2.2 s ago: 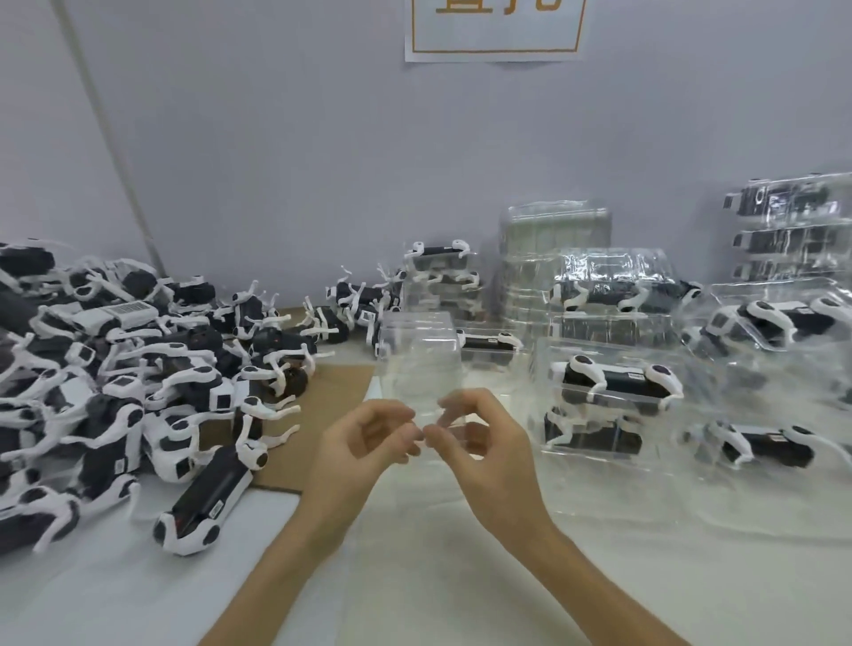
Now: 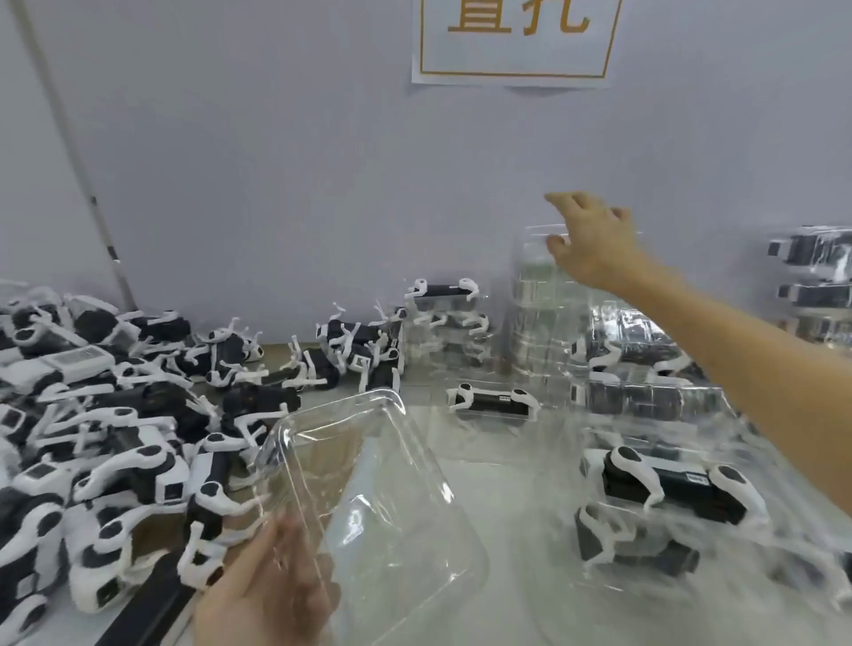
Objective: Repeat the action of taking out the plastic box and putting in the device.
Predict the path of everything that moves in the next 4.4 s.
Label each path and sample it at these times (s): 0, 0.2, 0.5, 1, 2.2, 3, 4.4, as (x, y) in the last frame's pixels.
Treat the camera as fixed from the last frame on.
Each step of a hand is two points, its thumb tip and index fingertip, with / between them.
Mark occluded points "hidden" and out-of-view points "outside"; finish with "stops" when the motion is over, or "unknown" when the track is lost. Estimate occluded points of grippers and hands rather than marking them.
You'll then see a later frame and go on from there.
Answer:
clear plastic tray: hidden (365, 513) (360, 555) (407, 624) outside outside outside
black and white robot dog: (157, 602) (157, 602) (157, 602) (141, 626) (438, 453) (427, 560) (388, 510)
clear plastic tray: (566, 244) (589, 247) stops
right hand: (549, 238)/(545, 201) (466, 357)/(468, 320) (442, 513)/(461, 487) (470, 545)/(456, 505) (485, 527)/(474, 472) (482, 536)/(474, 566) (443, 566)/(473, 473)

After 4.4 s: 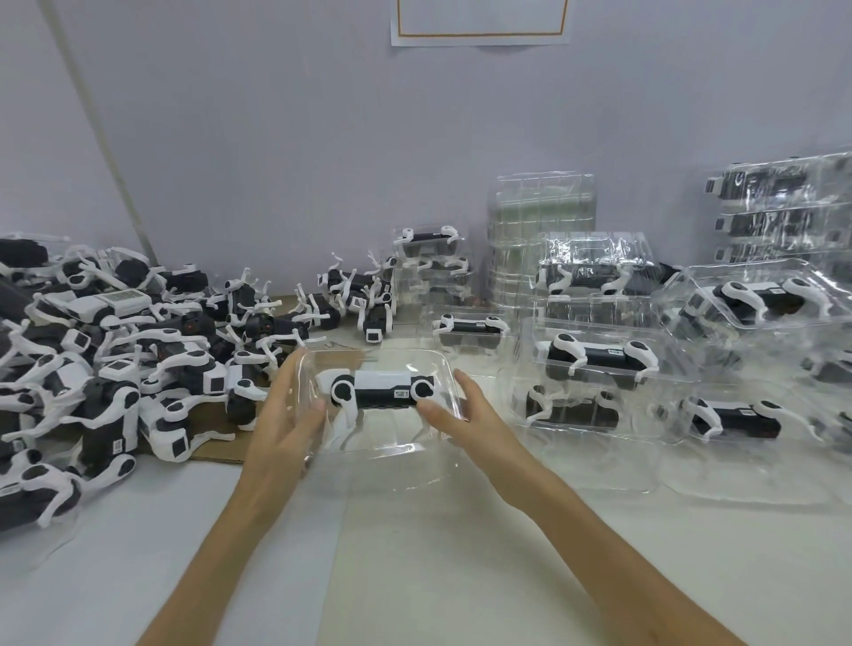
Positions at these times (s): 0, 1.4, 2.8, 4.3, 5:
clear plastic tray: (381, 416) (384, 419) (496, 432) (524, 431) (524, 431)
black and white robot dog: (382, 390) (383, 401) (496, 403) (528, 405) (528, 405)
robot dog in clear tray: (762, 300) (762, 300) (762, 300) (762, 300) outside
left hand: (332, 390)/(313, 344) (360, 415)/(331, 362) (428, 479)/(430, 419) (438, 475)/(453, 440) (438, 474)/(454, 441)
right hand: (418, 400)/(445, 361) (424, 396)/(442, 360) (512, 436)/(514, 426) (737, 391)/(689, 363) outside

